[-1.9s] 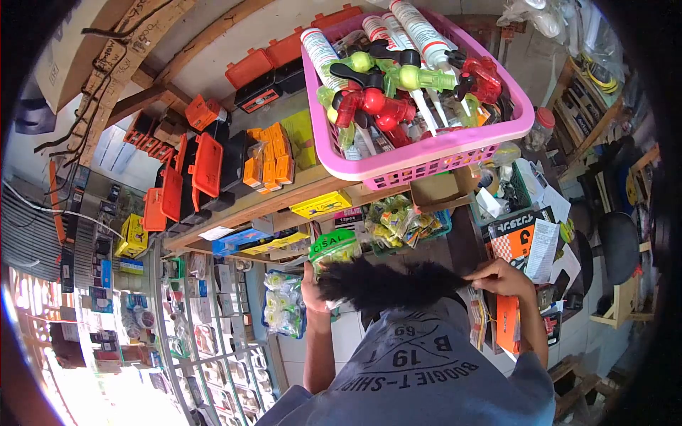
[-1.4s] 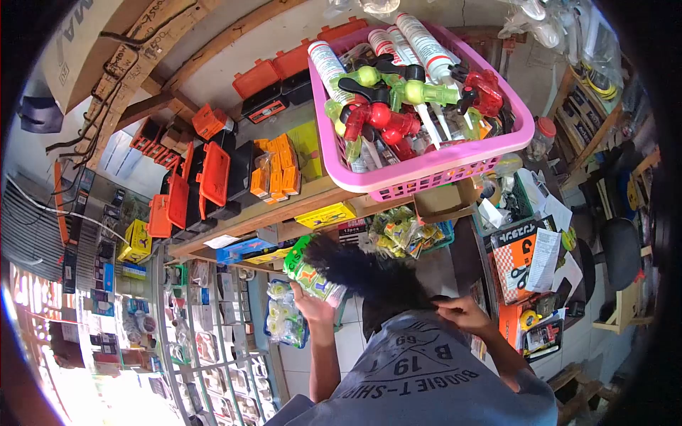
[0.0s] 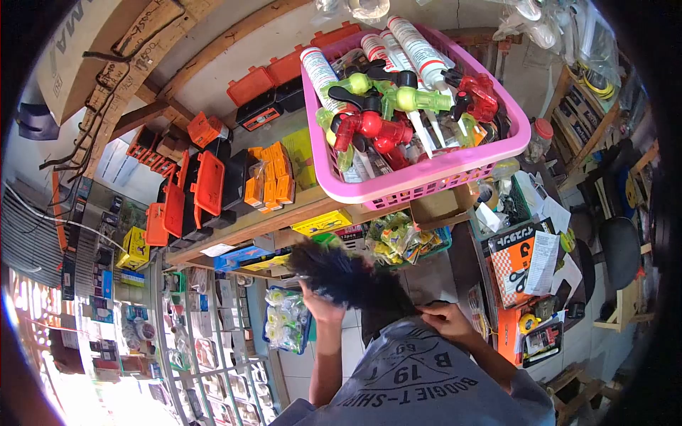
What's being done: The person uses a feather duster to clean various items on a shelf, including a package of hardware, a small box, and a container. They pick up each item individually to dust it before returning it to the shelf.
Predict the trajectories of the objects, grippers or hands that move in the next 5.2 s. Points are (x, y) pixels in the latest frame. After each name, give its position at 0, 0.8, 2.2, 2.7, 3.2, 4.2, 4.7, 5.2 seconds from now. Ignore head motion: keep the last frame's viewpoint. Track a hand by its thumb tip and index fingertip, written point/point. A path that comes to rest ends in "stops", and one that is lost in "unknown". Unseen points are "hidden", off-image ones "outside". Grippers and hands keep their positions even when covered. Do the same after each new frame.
black feather duster with pink handle: (357, 283) (355, 294) (367, 274) (377, 269) (373, 288) (370, 270) (377, 264) (355, 265)
green Cisal packet with orange parts: (310, 264) (318, 254) (319, 282) (336, 280) (321, 275) (320, 269) (314, 261) (309, 272)
left hand: (303, 277)/(317, 261) (295, 279)/(312, 261) (292, 281)/(306, 266) (308, 275)/(324, 265) (301, 277)/(316, 265) (302, 271)/(320, 253) (294, 272)/(305, 255) (297, 273)/(315, 259)
right hand: (424, 318)/(418, 306) (423, 324)/(417, 312) (436, 315)/(429, 308) (440, 314)/(434, 319) (449, 315)/(443, 308) (434, 318)/(427, 306) (441, 310)/(435, 299) (424, 308)/(419, 296)

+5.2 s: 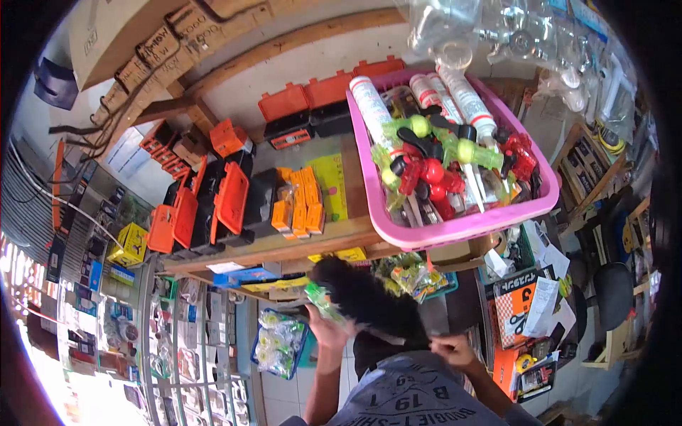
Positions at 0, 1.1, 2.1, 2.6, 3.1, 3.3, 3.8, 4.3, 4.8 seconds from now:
black feather duster with pink handle: (371, 300) (345, 299) (199, 355) (189, 361) (242, 323) (239, 338) (234, 334) (228, 314) (241, 290)
green Cisal packet with orange parts: (325, 304) (326, 323) (240, 321) (218, 326) (171, 324) (181, 319) (164, 310) (157, 290) (159, 261)
left hand: (313, 303)/(332, 291) (327, 322)/(333, 303) (238, 265)/(256, 242) (197, 321)/(218, 306) (171, 342)/(175, 314) (172, 335)/(179, 304) (156, 330)/(162, 295) (148, 308)/(155, 273) (149, 286)/(151, 247)
right hand: (435, 346)/(431, 335) (358, 366)/(377, 366) (252, 351)/(257, 341) (235, 361)/(244, 358) (281, 352)/(280, 350) (277, 353)/(277, 352) (276, 353)/(271, 345) (274, 339)/(268, 329) (285, 342)/(272, 329)

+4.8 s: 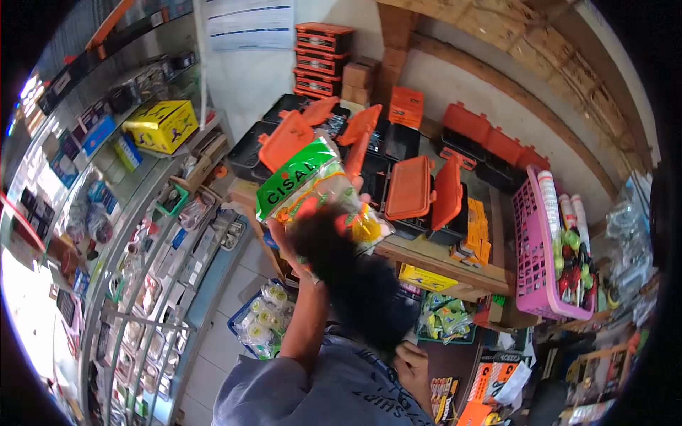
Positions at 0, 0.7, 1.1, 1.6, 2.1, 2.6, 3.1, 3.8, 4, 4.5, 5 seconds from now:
black feather duster with pink handle: (357, 279) (382, 278) (379, 279) (407, 278) (419, 307) (384, 363) (407, 367) (396, 362) (411, 342) (408, 363) (440, 360)
green Cisal packet with orange parts: (320, 200) (354, 191) (375, 192) (378, 227) (387, 313) (416, 344) (421, 341) (431, 328) (415, 332) (437, 338) (451, 360)
left hand: (255, 224)/(319, 170) (304, 210)/(363, 157) (323, 211)/(373, 162) (324, 253)/(377, 200) (346, 324)/(380, 286) (363, 386)/(385, 356) (393, 361)/(410, 347) (410, 345)/(411, 323) (399, 327)/(423, 323) (399, 348)/(425, 338) (446, 354)/(457, 349)
right hand: (397, 356)/(394, 339) (413, 350)/(412, 343) (428, 340)/(430, 341) (440, 353)/(443, 353) (451, 386)/(449, 389) (455, 416)/(454, 416) (457, 419)/(455, 414) (444, 410)/(443, 399) (444, 402)/(443, 391) (455, 411)/(455, 401) (462, 419)/(461, 411)

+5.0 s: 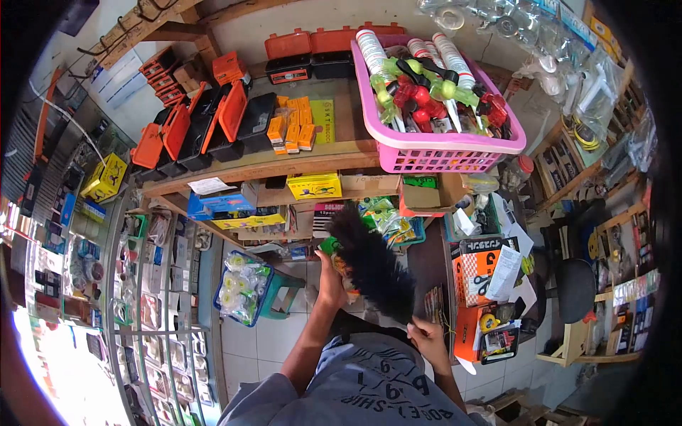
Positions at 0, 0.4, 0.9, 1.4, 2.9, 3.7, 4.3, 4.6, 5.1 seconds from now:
black feather duster with pink handle: (375, 266) (350, 276) (328, 283) (347, 182) (341, 182) stops
green Cisal packet with orange parts: (341, 256) (310, 229) (302, 230) (278, 241) (305, 242) (422, 234) (419, 189) hidden hidden
left hand: (323, 248)/(349, 243) (275, 243)/(303, 227) (265, 246)/(287, 232) (247, 245)/(271, 230) (286, 238)/(301, 231) (411, 239)/(412, 228) (411, 182)/(409, 181) (411, 157)/(410, 155) (419, 186)/(420, 170)
right hand: (409, 328)/(408, 319) (398, 325)/(397, 313) (385, 324)/(383, 312) (362, 266)/(361, 258) (373, 268)/(384, 247) (439, 247)/(434, 242) (438, 218)/(430, 216) (426, 241)/(415, 241) (423, 262)/(415, 263)

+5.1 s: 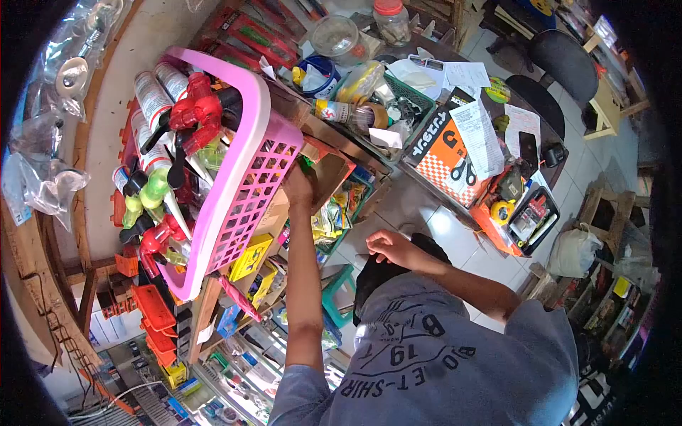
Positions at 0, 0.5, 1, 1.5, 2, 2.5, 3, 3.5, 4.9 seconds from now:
black feather duster with pink handle: (230, 292) (230, 292) (230, 292) (230, 292) (230, 292) (230, 292) (230, 292) (230, 292) (217, 262)
green Cisal packet with yellow-green print: hidden hidden hidden (301, 244) (301, 244) (306, 238) (290, 258) (346, 312) (273, 357)
left hand: (306, 168)/(292, 153) (303, 161)/(296, 151) (306, 196)/(282, 184) (281, 298)/(277, 295) (363, 326)/(367, 323) (394, 328)/(401, 329) (336, 298)/(341, 289) (332, 320)/(350, 295) (271, 352)/(277, 337)
right hand: (369, 245)/(368, 244) (372, 223)/(372, 221) (419, 217)/(400, 204) (321, 254)/(325, 258) (320, 229)/(331, 233) (317, 228)/(321, 236) (311, 261)/(307, 261) (383, 300)/(389, 303) (278, 309)/(281, 305)

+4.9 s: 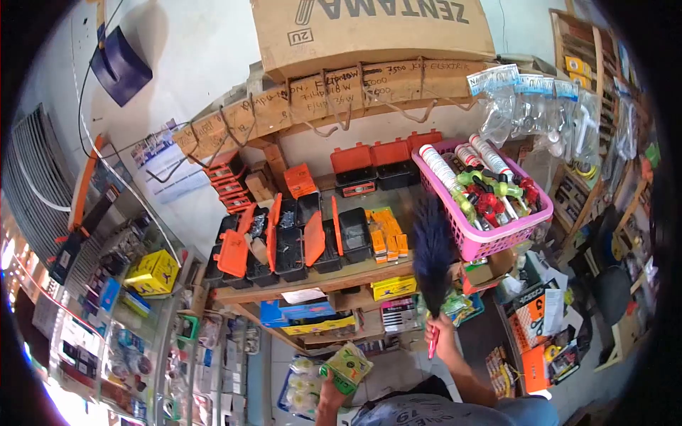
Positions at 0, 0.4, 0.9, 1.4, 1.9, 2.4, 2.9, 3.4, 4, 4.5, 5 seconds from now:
black feather duster with pink handle: (433, 256) (375, 363) (354, 363) (359, 346) (348, 364) (348, 370) (348, 368) (384, 337) (425, 323) (397, 323) (402, 307)
green Cisal packet with yellow-green print: (346, 368) (352, 328) (314, 329) (310, 347) (317, 330) (314, 333) (318, 332) (333, 351) (376, 378) (392, 368) (395, 359)
left hand: (328, 368)/(344, 360) (331, 346)/(341, 335) (298, 346)/(310, 331) (297, 349)/(312, 334) (300, 348)/(313, 333) (324, 349)/(316, 342) (305, 356)/(306, 342) (313, 353)/(334, 339) (348, 365)/(379, 363) (373, 360)/(386, 358) (373, 344)/(375, 349)
right hand: (432, 321)/(433, 320) (426, 378)/(433, 383) (406, 385)/(409, 389) (410, 381)/(403, 375) (407, 388)/(399, 378) (408, 386)/(402, 380) (409, 385)/(405, 382) (426, 379)/(423, 380) (421, 378)/(429, 386) (428, 367)/(431, 363) (428, 363)/(427, 356)

